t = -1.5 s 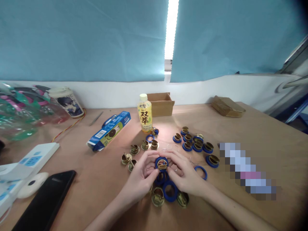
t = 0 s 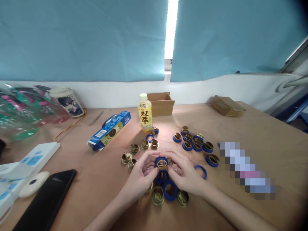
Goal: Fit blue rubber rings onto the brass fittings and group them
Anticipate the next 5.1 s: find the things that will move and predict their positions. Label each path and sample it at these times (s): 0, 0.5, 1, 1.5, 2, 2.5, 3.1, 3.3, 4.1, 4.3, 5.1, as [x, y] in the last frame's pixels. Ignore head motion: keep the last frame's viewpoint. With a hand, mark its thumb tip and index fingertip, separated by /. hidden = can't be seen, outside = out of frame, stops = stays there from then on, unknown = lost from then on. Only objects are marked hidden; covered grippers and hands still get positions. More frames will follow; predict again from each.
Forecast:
left hand: [162, 168]/[161, 156] [159, 164]/[161, 155] stops

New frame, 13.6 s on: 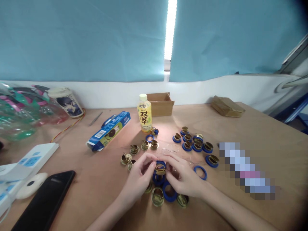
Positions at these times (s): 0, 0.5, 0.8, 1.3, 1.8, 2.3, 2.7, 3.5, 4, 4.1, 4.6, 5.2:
brass fitting with blue rubber ring: [161, 169] [160, 168] [161, 169] [160, 169] [160, 170] [160, 172] [161, 172] [161, 173] [161, 175] [161, 175] [162, 175] [160, 166]
left hand: [157, 161]/[158, 162] [157, 162]/[157, 162] [157, 162]/[157, 161] [157, 162]/[158, 162] [156, 162]/[158, 162] [157, 163]/[158, 164] [157, 164]/[158, 165] [157, 164]/[158, 166] [159, 166]/[160, 169] [159, 166]/[160, 169] [158, 166]/[160, 167] [158, 161]/[157, 161]
right hand: [169, 174]/[155, 162] [168, 173]/[154, 160] [168, 174]/[154, 160] [170, 174]/[155, 160] [169, 174]/[156, 164] [169, 176]/[156, 165] [169, 176]/[156, 165] [170, 177]/[158, 168] [169, 178]/[158, 168] [169, 177]/[157, 168] [170, 176]/[158, 168] [165, 163]/[160, 167]

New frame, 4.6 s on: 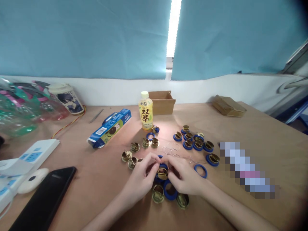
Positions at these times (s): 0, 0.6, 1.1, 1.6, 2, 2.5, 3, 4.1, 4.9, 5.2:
brass fitting with blue rubber ring: [163, 173] [161, 164] [160, 160] stops
left hand: [159, 164]/[160, 165] [159, 159]/[158, 159] [161, 161]/[158, 156] stops
right hand: [170, 174]/[159, 166] [166, 161]/[161, 164] [165, 161]/[172, 170] stops

